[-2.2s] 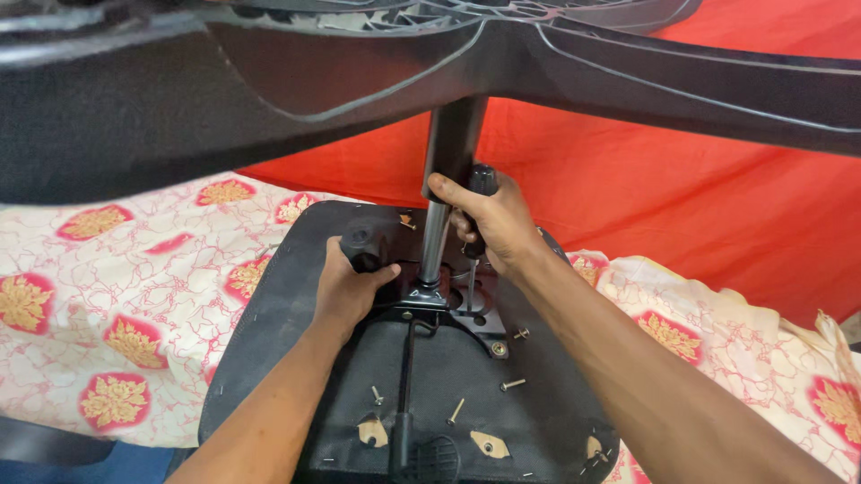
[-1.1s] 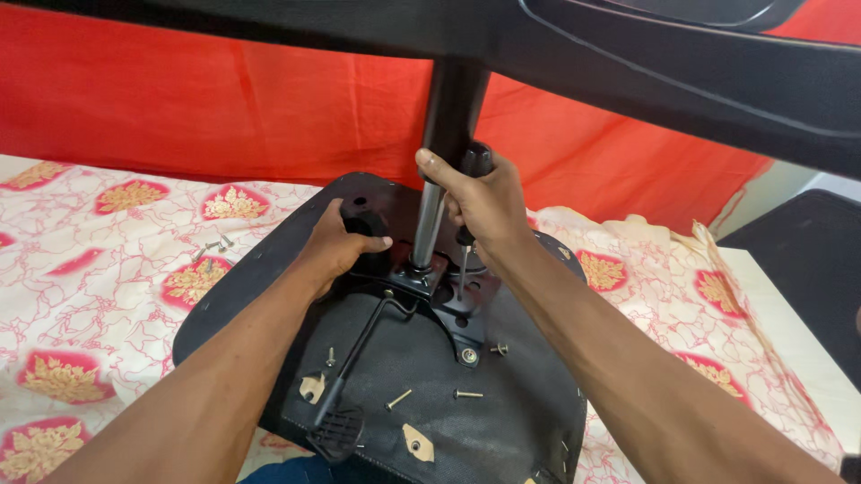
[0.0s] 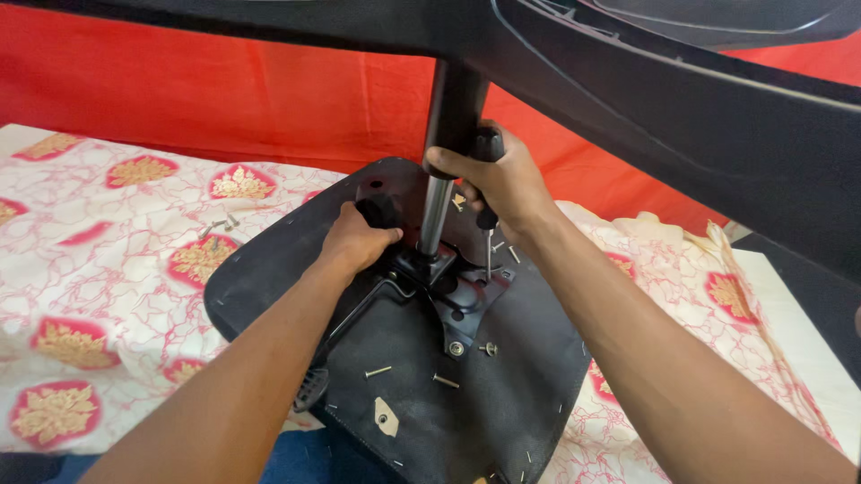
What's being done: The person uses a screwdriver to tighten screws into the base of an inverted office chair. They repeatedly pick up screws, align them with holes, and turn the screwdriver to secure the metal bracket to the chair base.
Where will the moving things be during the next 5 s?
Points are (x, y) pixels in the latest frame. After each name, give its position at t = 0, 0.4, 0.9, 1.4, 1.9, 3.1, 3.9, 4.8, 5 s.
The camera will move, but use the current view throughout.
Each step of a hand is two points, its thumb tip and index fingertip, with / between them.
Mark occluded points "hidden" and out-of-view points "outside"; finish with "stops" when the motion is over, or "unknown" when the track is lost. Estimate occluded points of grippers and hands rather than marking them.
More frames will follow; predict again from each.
black-handled screwdriver: (487, 215) (484, 201) (489, 205) (477, 207) (469, 204) (506, 242) (551, 342) (577, 352) (552, 349)
silver screw with washer: (488, 350) (488, 350) (488, 350) (488, 350) (488, 350) (488, 350) (400, 365) (453, 342) (463, 338)
left hand: (398, 234)/(357, 211) (391, 275)/(375, 300) (388, 274)/(375, 286) (380, 264)/(364, 274) (376, 244)/(364, 251) (362, 255)/(357, 216) (391, 334)/(378, 306) (459, 339)/(459, 331) (470, 324)/(474, 322)
right hand: (432, 155)/(448, 151) (433, 132)/(449, 138) (436, 132)/(452, 137) (422, 123)/(454, 139) (422, 125)/(453, 109) (469, 162)/(481, 162) (497, 303)/(498, 297) (522, 309)/(521, 302) (497, 316)/(500, 312)

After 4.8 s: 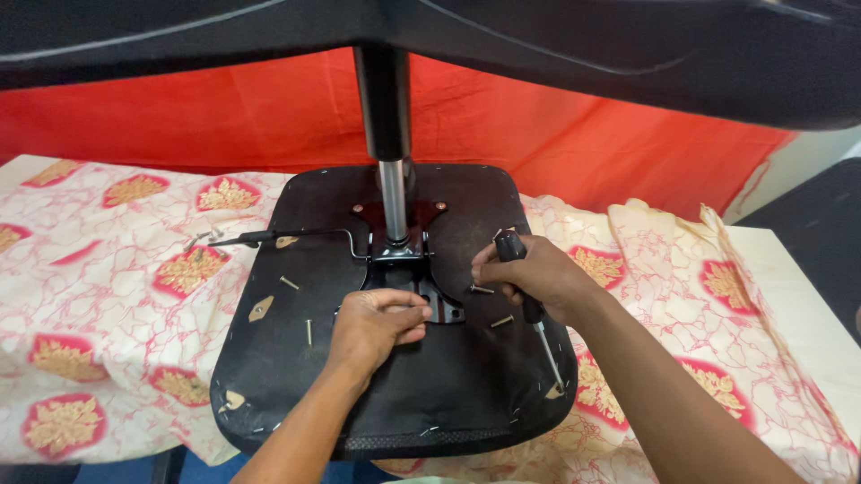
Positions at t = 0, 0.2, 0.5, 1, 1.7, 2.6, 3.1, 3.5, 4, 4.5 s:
black-handled screwdriver: (533, 309) (510, 309) (491, 312) (505, 312) (519, 311) (475, 307) (473, 302) (502, 258) (449, 224) (455, 237)
silver screw with washer: (412, 313) (422, 308) (436, 301) (440, 302) (448, 309) (430, 308) (432, 305) (442, 309) stops
left hand: (425, 312)/(425, 304) (436, 297)/(440, 295) (436, 299)/(443, 297) (436, 295)/(445, 301) (444, 303)/(445, 305) (422, 289)/(422, 289) (421, 290)/(424, 288) (430, 300)/(433, 288) (451, 294)/(458, 283) (449, 296)/(458, 290)
right hand: (477, 275)/(477, 268) (456, 284)/(459, 281) (446, 293)/(451, 287) (455, 291)/(465, 284) (463, 287)/(473, 277) (438, 309)/(464, 302) (433, 305)/(460, 296) (454, 219)/(466, 228) (431, 172)/(435, 181) (424, 182)/(428, 194)

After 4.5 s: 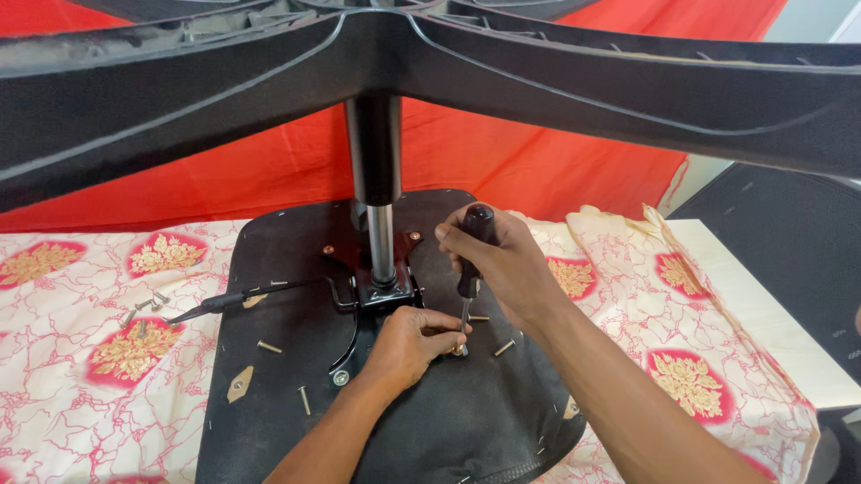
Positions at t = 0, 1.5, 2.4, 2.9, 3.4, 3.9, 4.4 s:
black-handled screwdriver: (468, 280) (465, 281) (472, 286) (475, 288) (476, 286) (482, 282) (486, 283)
silver screw with washer: (460, 350) (459, 343) (467, 340) (464, 340) (452, 353) (432, 358) hidden
left hand: (463, 338)/(469, 329) (466, 323)/(464, 316) (466, 337)/(470, 330) (479, 316)/(474, 304) (488, 292)/(480, 266) (495, 290)/(493, 269) (497, 296)/(497, 273)
right hand: (440, 232)/(444, 243) (457, 236)/(451, 239) (470, 251)/(476, 217) (465, 241)/(479, 207) (457, 245)/(478, 246) (476, 246)/(492, 241) (485, 251)/(499, 246)

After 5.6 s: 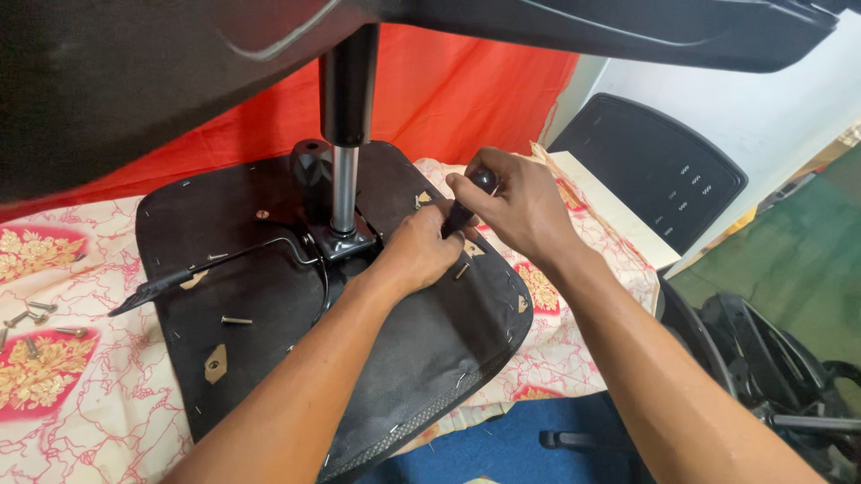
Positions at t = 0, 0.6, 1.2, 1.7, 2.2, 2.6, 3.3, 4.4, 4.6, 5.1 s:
black-handled screwdriver: (455, 222) (452, 227) (457, 232) (463, 231) (472, 224) (466, 223) (459, 216) stops
silver screw with washer: hidden (451, 280) (477, 290) (484, 290) (476, 291) (472, 284) stops
left hand: (466, 230)/(469, 218) (457, 228)/(454, 200) (472, 238)/(448, 208) (471, 239)/(448, 208) (485, 232)/(455, 201) (481, 232)/(459, 200) (475, 219)/(456, 195) (467, 223)/(429, 180) (463, 220)/(435, 194) (466, 220)/(447, 193)
right hand: (451, 178)/(474, 188) (458, 192)/(441, 174) (466, 222)/(442, 209) (465, 224)/(466, 203) (476, 212)/(480, 184) (466, 202)/(467, 184) (451, 188)/(466, 179) (456, 184)/(462, 175) (450, 186)/(462, 173) (444, 191)/(458, 176)

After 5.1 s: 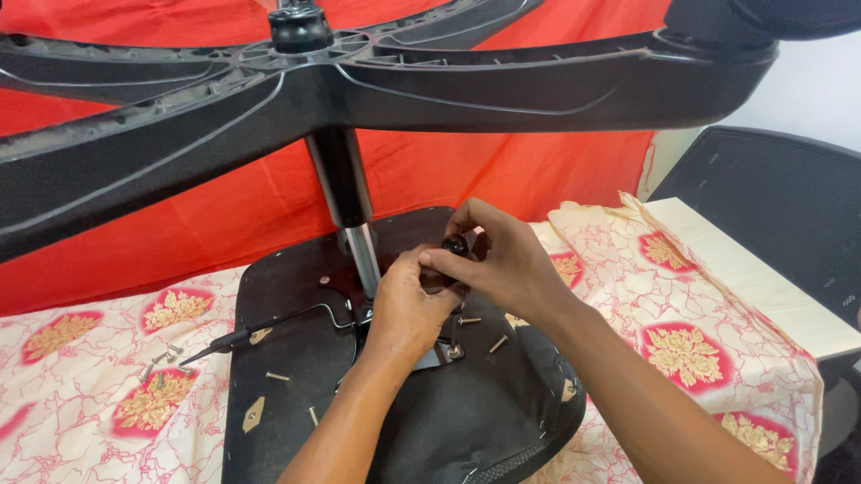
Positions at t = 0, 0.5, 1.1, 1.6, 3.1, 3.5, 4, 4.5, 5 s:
black-handled screwdriver: (455, 280) (454, 280) (457, 283) (455, 286) (451, 298) (459, 297) (467, 292) (459, 290) (461, 288)
left hand: (466, 285)/(451, 257) (475, 287)/(461, 255) (468, 294)/(454, 266) (474, 296)/(462, 263) (473, 306)/(443, 272) (459, 306)/(443, 272) (464, 305)/(456, 262) (459, 295)/(443, 259) (456, 297)/(443, 262)
right hand: (429, 258)/(452, 242) (428, 250)/(455, 236) (427, 253)/(479, 242) (432, 263)/(461, 248) (439, 276)/(448, 253) (452, 283)/(440, 255) (459, 281)/(452, 252) (454, 281)/(442, 253) (458, 277)/(444, 249)

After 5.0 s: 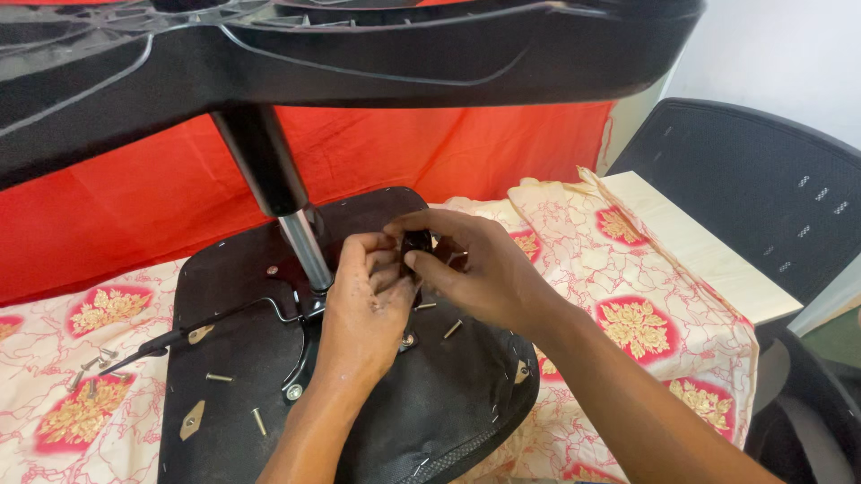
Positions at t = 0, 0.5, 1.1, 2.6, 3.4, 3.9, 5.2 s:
left hand: (411, 280)/(396, 244) (415, 290)/(404, 249) (419, 290)/(404, 254) (443, 289)/(422, 254) (425, 282)/(417, 249) (423, 285)/(412, 251) (432, 290)/(420, 252)
right hand: (408, 261)/(394, 231) (403, 266)/(401, 220) (404, 267)/(403, 232) (420, 267)/(447, 243) (416, 259)/(409, 232) (418, 264)/(414, 236) (404, 284)/(418, 240)

